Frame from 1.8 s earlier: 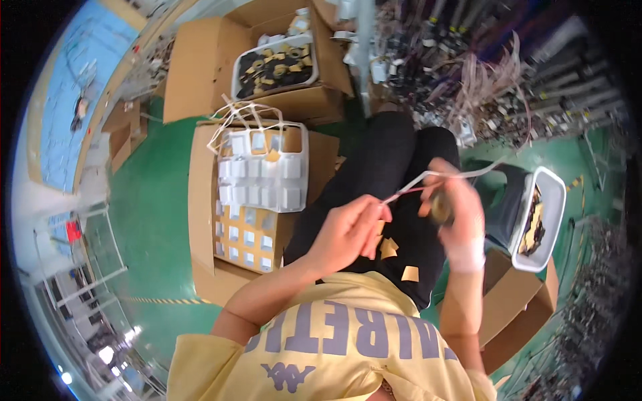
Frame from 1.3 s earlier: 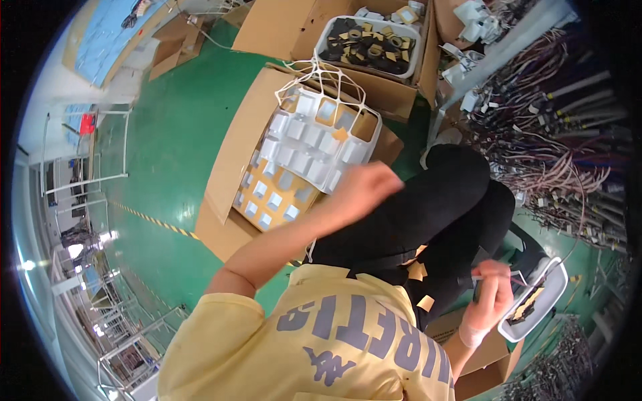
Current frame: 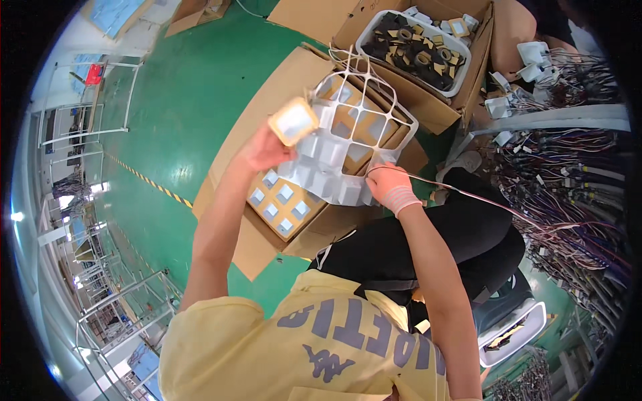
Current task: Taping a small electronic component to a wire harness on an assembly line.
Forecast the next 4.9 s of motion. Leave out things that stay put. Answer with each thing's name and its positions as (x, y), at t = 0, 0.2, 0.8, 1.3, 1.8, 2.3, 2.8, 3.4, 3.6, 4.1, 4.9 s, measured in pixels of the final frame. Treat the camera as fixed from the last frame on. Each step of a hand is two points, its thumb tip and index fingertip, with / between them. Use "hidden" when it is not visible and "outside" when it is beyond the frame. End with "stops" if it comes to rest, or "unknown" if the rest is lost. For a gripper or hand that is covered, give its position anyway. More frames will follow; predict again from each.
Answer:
red and white wire pair: (471, 195) (475, 183) (512, 228) (533, 270) (532, 245) (521, 246) (518, 238) (505, 235) (504, 235) (500, 244) (494, 222)
white plastic cover with tan rim: (294, 121) (310, 137) (443, 302) (447, 327) (443, 323) (441, 327) (441, 326) (438, 327) (440, 331) (439, 331) (465, 305)
white molded plastic sheet of covers: (346, 140) (355, 145) (363, 155) stops
left hand: (279, 122)/(298, 128) (306, 155)/(313, 137) (425, 320)/(462, 273) (431, 352)/(464, 306) (427, 352)/(463, 299) (419, 355)/(463, 307) (419, 349)/(462, 312) (425, 347)/(449, 318) (430, 344)/(447, 321) (436, 335)/(448, 314) (458, 322)/(473, 287)
right hand: (369, 182)/(372, 182) (380, 176)/(377, 180) (451, 318)/(455, 318) (481, 332)/(483, 330) (469, 328)/(471, 327) (466, 335)/(468, 333) (466, 332)/(467, 329) (458, 339)/(459, 334) (455, 338)/(455, 332) (464, 323)/(465, 320) (459, 310)/(469, 307)

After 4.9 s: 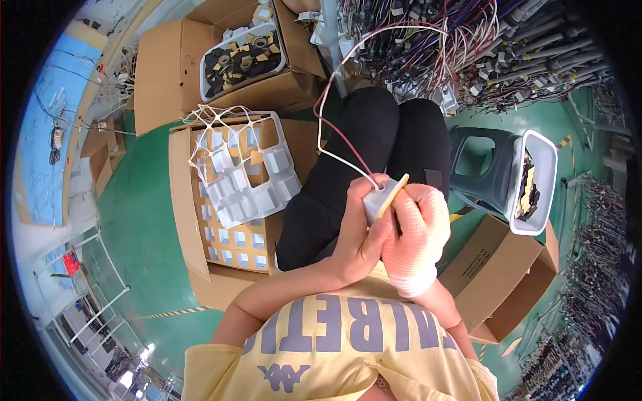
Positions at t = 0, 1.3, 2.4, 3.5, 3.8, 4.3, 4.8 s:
red and white wire pair: (321, 112) (393, 110) (406, 109) (406, 99) (384, 125) (412, 141) (416, 142)
white plastic cover with tan rim: (385, 198) (375, 151) (405, 152) (415, 139) (412, 112) stops
gray tape roll: hidden (386, 231) (387, 226) (403, 204) (422, 209) (447, 215) (431, 231)
black foam pad with tan backing: (433, 178) (433, 178) (433, 178) (433, 178) (433, 178) (419, 199) (406, 208)
left hand: (384, 218)/(379, 176) (362, 215)/(361, 209) (364, 210)/(379, 148) (362, 203)/(359, 192) (355, 184)/(360, 187) (390, 193)/(401, 192) (394, 206)/(404, 211)
right hand: (391, 207)/(394, 196) (381, 194)/(367, 198) (374, 196)/(369, 194) (383, 190)/(384, 198) (444, 168)/(441, 165) (430, 206)/(433, 201) (413, 224)/(413, 217)

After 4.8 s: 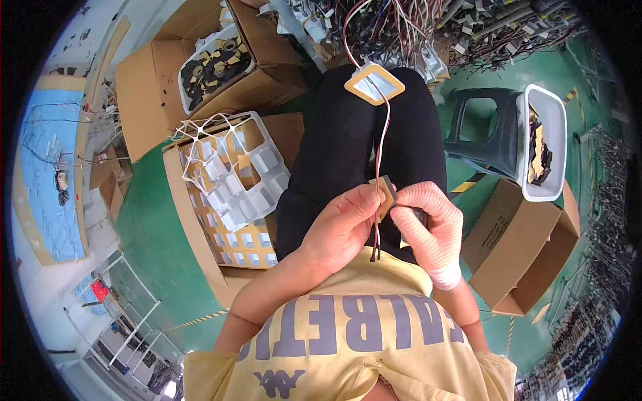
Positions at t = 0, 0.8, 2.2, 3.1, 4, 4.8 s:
red and white wire pair: (387, 120) (379, 127) (374, 126) (396, 138) (370, 148) (462, 143)
white plastic cover with tan rim: (374, 84) (371, 87) (371, 88) (380, 104) (373, 248) (380, 285)
gray tape roll: (419, 218) (409, 209) (383, 216) (403, 245) hidden (427, 266)
black foam pad with tan backing: (385, 196) (379, 198) (357, 184) (386, 218) (366, 246) (387, 272)
left hand: (373, 195)/(386, 199) (371, 201)/(378, 196) (354, 200)/(355, 191) (355, 193)/(341, 161) (354, 233)/(382, 214) (353, 267)/(399, 260)
right hand: (399, 212)/(397, 204) (386, 212)/(391, 212) (368, 185)/(365, 181) (386, 210)/(376, 212) (415, 242)/(415, 231) (401, 249)/(407, 257)

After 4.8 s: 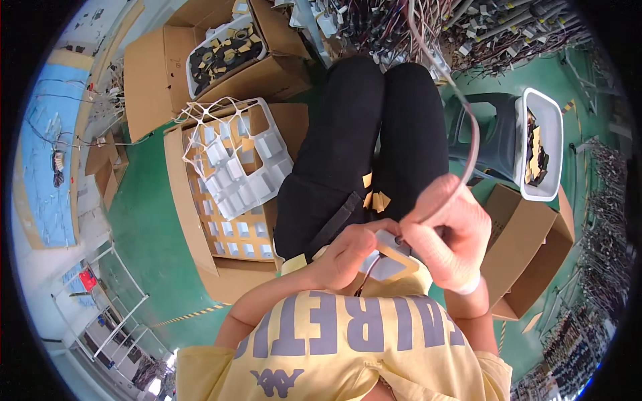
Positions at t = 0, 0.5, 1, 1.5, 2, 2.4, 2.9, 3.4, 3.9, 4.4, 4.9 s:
red and white wire pair: (469, 118) (430, 113) (462, 109) (430, 110) (410, 102) (321, 82) (320, 86) (321, 82) (366, 90) (354, 91) (382, 85)
white plastic cover with tan rim: (389, 261) (384, 261) (383, 242) (380, 241) (382, 220) (348, 157) (352, 154) (347, 148) (377, 184) (366, 186) (368, 186)
gray tape roll: (439, 237) (425, 236) (425, 239) (424, 238) (429, 226) (433, 221) (393, 235) (391, 235) (416, 203) (425, 208) (428, 207)
black foam pad with tan backing: (400, 242) (393, 245) (393, 226) (391, 218) (388, 197) (330, 124) (332, 123) (332, 128) (385, 170) stops
left hand: (365, 235)/(406, 239) (352, 241)/(407, 249) (342, 228)/(398, 228) (350, 207)/(393, 211) (341, 204)/(388, 193) (301, 132)/(348, 121) (314, 136)/(344, 115) (284, 124)/(321, 105) (405, 209)/(404, 189) (392, 194)/(388, 181) (387, 223)/(373, 155)
right hand: (413, 219)/(420, 228) (410, 198)/(411, 210) (422, 204)/(420, 215) (395, 226)/(389, 210) (417, 187)/(397, 184) (446, 179)/(413, 195) (375, 200)/(371, 215) (384, 199)/(366, 205) (476, 174)/(409, 128) (404, 206)/(405, 191) (402, 198)/(400, 191)

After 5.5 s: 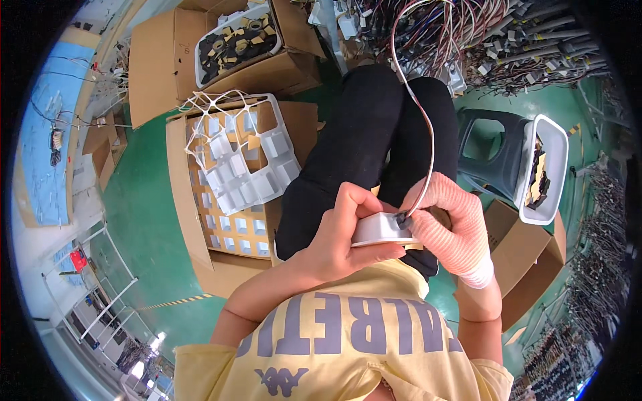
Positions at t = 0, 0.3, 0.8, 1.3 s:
red and white wire pair: (422, 112) (434, 111) (442, 114) (418, 112)
white plastic cover with tan rim: (383, 231) (385, 231) (382, 246) (381, 238)
gray tape roll: (437, 221) (438, 222) (430, 230) (447, 256)
left hand: (401, 258)/(373, 205) (400, 248)/(382, 208) (384, 249)/(384, 223) (404, 261)/(374, 219)
right hand: (414, 217)/(409, 216) (413, 223)/(406, 216) (419, 254)/(406, 212) (429, 284)/(417, 237)

